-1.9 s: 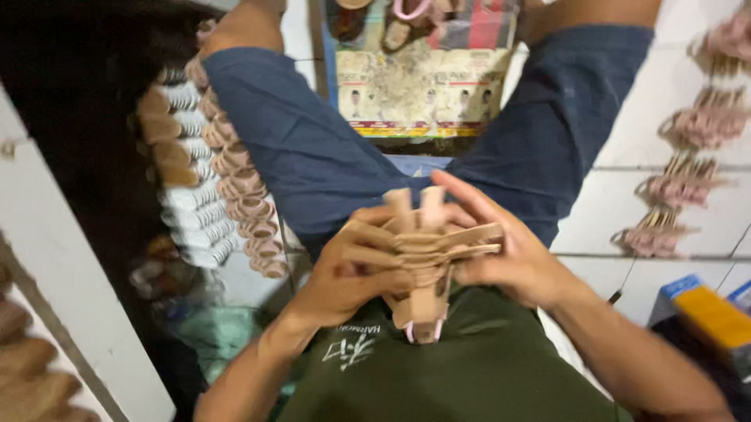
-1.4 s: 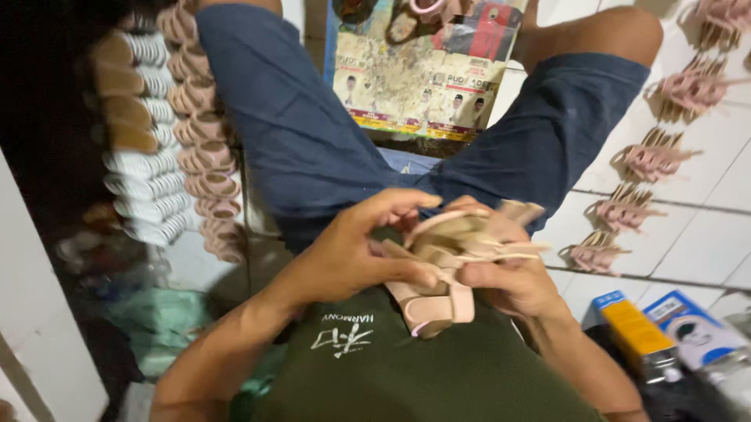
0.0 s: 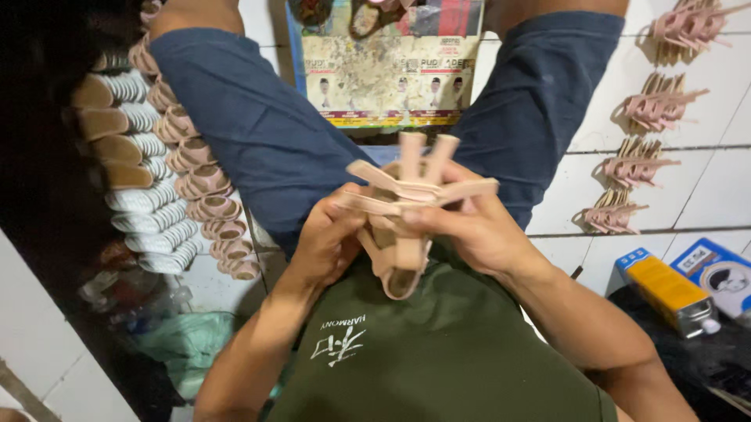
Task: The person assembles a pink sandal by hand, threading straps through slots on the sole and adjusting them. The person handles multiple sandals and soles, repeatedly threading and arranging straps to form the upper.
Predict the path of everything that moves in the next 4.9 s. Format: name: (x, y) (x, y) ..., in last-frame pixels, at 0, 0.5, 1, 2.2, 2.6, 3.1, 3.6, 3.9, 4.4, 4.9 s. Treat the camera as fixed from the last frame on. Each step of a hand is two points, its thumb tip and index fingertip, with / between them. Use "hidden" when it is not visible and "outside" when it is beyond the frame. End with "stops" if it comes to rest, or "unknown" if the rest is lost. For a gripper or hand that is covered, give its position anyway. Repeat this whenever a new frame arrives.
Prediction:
pink strappy sandal on a shoe last: (405, 223) (455, 254) (413, 229) (459, 247) (460, 254) (439, 256) (405, 256) (411, 260) (414, 256) (412, 251)
left hand: (364, 211)/(377, 197) (409, 234)/(417, 237) (377, 211)/(389, 206) (419, 228)/(424, 230) (419, 235)/(426, 232) (408, 241)/(425, 161) (411, 252)/(402, 210) (410, 249)/(403, 205) (413, 263)/(403, 208) (422, 279)/(399, 201)
right hand: (415, 217)/(404, 172) (487, 249)/(468, 199) (418, 218)/(412, 172) (490, 244)/(461, 194) (492, 254)/(468, 203) (452, 275)/(446, 185) (467, 285)/(417, 167) (433, 215)/(429, 192) (435, 259)/(422, 200) (423, 240)/(423, 202)

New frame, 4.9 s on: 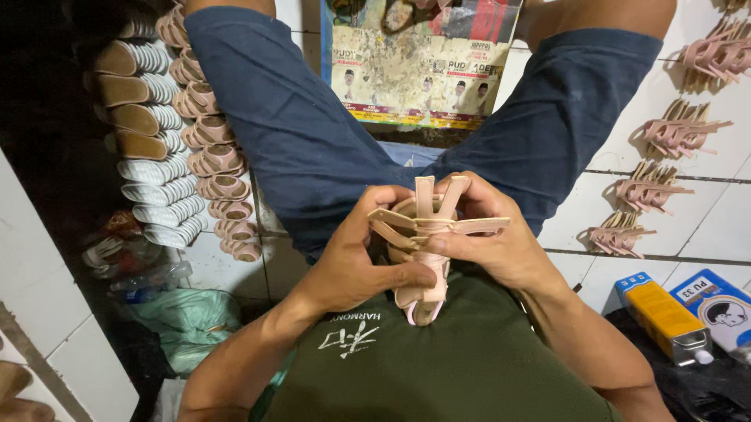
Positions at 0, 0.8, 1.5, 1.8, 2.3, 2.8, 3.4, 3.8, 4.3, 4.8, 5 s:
pink strappy sandal on a shoe last: (422, 252) (419, 256) (423, 266) (424, 267) (428, 273) (424, 278) (426, 272) (426, 276) (424, 277) (424, 289) (432, 305)
left hand: (430, 281)/(414, 200) (419, 243)/(409, 214) (430, 265)/(425, 222) (433, 262)/(430, 218) (439, 275)/(432, 233) (432, 281)/(430, 231) (432, 275)/(433, 223) (433, 277)/(431, 227) (425, 278)/(437, 228) (426, 303)/(438, 250) (424, 314)/(429, 264)
right hand: (435, 242)/(437, 205) (431, 252)/(434, 208) (473, 283)/(434, 175) (457, 220)/(463, 208) (444, 210)/(451, 213) (465, 216)/(449, 210) (482, 218)/(479, 209) (442, 214)/(446, 220) (456, 225)/(454, 207) (464, 249)/(452, 239) (465, 304)/(460, 275)

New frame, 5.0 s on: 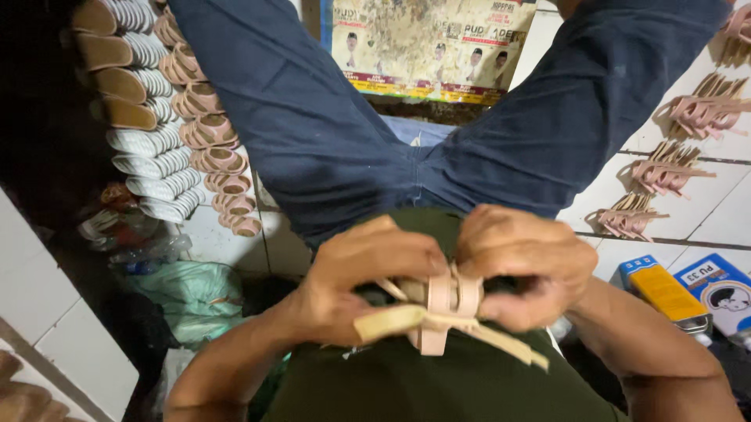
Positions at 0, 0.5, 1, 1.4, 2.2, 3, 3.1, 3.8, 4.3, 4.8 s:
pink strappy sandal on a shoe last: (437, 305) (431, 259) (429, 247) (428, 252) (429, 246) (425, 242) (426, 244) (415, 256) (409, 259) (403, 263)
left hand: (428, 313)/(435, 262) (427, 253)/(406, 192) (414, 226)/(401, 216) (409, 241)/(403, 231) (408, 215)/(406, 202) (422, 215)/(412, 183) (422, 219)/(412, 185) (393, 232)/(387, 197) (381, 239)/(376, 204) (371, 244)/(368, 206)
right hand: (473, 305)/(469, 273) (478, 232)/(460, 201) (477, 227)/(482, 216) (471, 234)/(478, 221) (482, 230)/(488, 229) (463, 211)/(479, 198) (469, 211)/(479, 200) (477, 223)/(477, 211) (445, 208)/(444, 207) (448, 209)/(441, 220)

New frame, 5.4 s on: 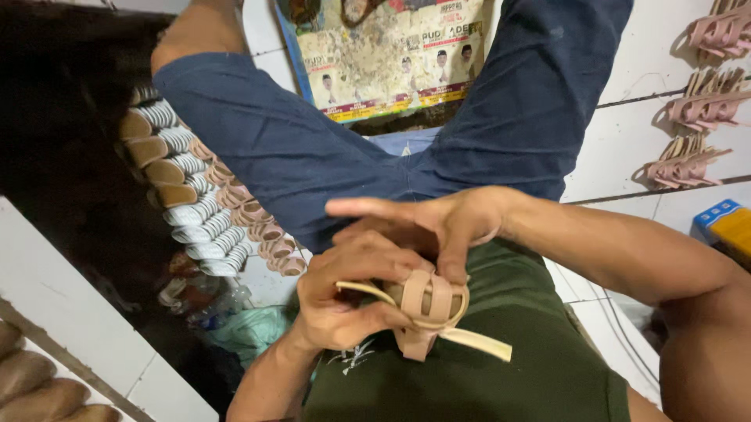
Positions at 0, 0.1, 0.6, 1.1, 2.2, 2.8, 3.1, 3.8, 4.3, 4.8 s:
pink strappy sandal on a shoe last: (425, 307) (421, 292) (437, 250) (436, 255) (424, 250) (409, 249) (406, 253) (401, 267) (398, 281) (422, 258)
left hand: (401, 322)/(398, 275) (403, 288)/(394, 244) (428, 231)/(409, 208) (393, 216)/(406, 218) (416, 261)/(398, 207) (393, 242)/(377, 208) (378, 252)/(366, 216) (375, 266)/(362, 227) (371, 286)/(362, 240) (416, 265)/(379, 183)
right hand: (450, 290)/(335, 197) (444, 268)/(365, 153) (463, 232)/(441, 192) (473, 240)/(445, 190) (447, 215)/(416, 155) (450, 207)/(444, 211) (437, 213)/(434, 215) (433, 226)/(425, 233) (419, 249)/(394, 188) (481, 248)/(438, 158)

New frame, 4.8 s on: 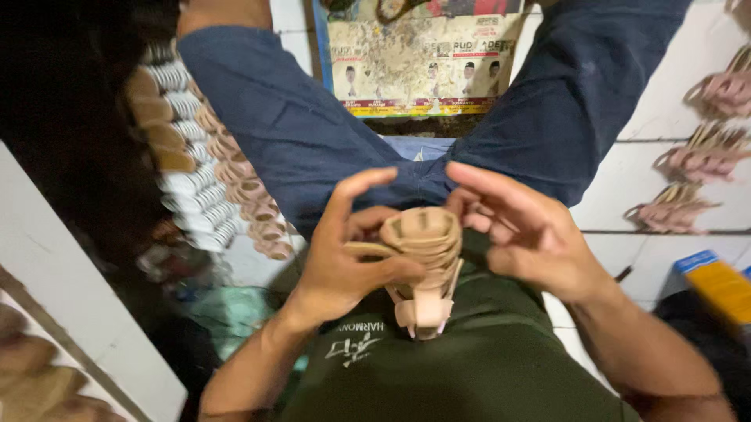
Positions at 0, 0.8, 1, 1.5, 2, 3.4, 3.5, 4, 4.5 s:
pink strappy sandal on a shoe last: (422, 267) (454, 265) (454, 269) (464, 278) (465, 268) (396, 144) (393, 140) (396, 141) (416, 107)
left hand: (416, 274)/(390, 185) (414, 236)/(424, 236) (411, 237)/(421, 242) (442, 241)/(445, 233) (440, 236)/(476, 194) (380, 151)/(375, 103) (374, 149)/(370, 103) (363, 130)/(383, 107) (434, 166)/(392, 100)
right hand: (485, 267)/(454, 170) (510, 233)/(481, 197) (504, 237)/(478, 201) (525, 261)/(494, 217) (512, 251)/(492, 203) (426, 200)/(447, 160) (422, 201)/(444, 158) (421, 193)/(440, 134) (463, 134)/(486, 108)

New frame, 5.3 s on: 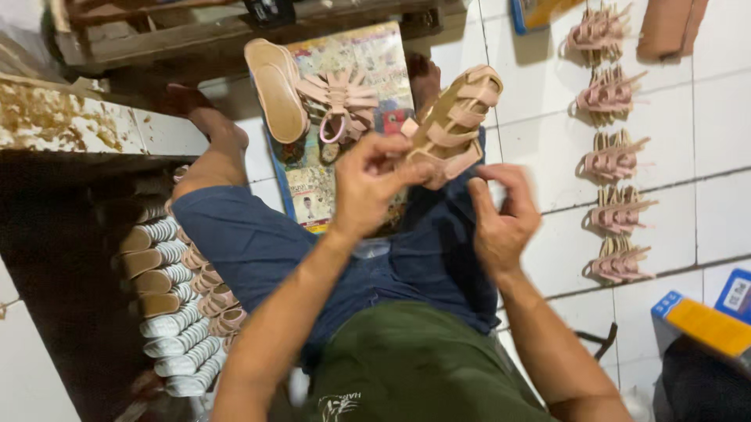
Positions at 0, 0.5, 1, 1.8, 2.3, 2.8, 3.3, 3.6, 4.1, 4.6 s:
pink strappy sandal on a shoe last: (452, 127) (448, 162) (453, 168) (471, 177) (477, 199) (483, 198) (470, 169) (440, 146) (452, 162) (446, 170)
left hand: (425, 170)/(410, 150) (444, 168)/(438, 149) (447, 169)/(442, 156) (459, 200)/(458, 171) (455, 223)/(437, 203) (457, 219)/(442, 202) (408, 196)/(445, 194) (396, 182)/(445, 173) (397, 188)/(445, 187) (396, 189)/(423, 183)
right hand: (471, 175)/(488, 160) (455, 161)/(457, 145) (470, 143)/(462, 144) (463, 191)/(490, 127) (469, 207)/(477, 162) (477, 175)/(484, 169) (475, 139)/(458, 125) (437, 101)/(416, 117) (450, 120)/(446, 135) (451, 154)/(455, 132)

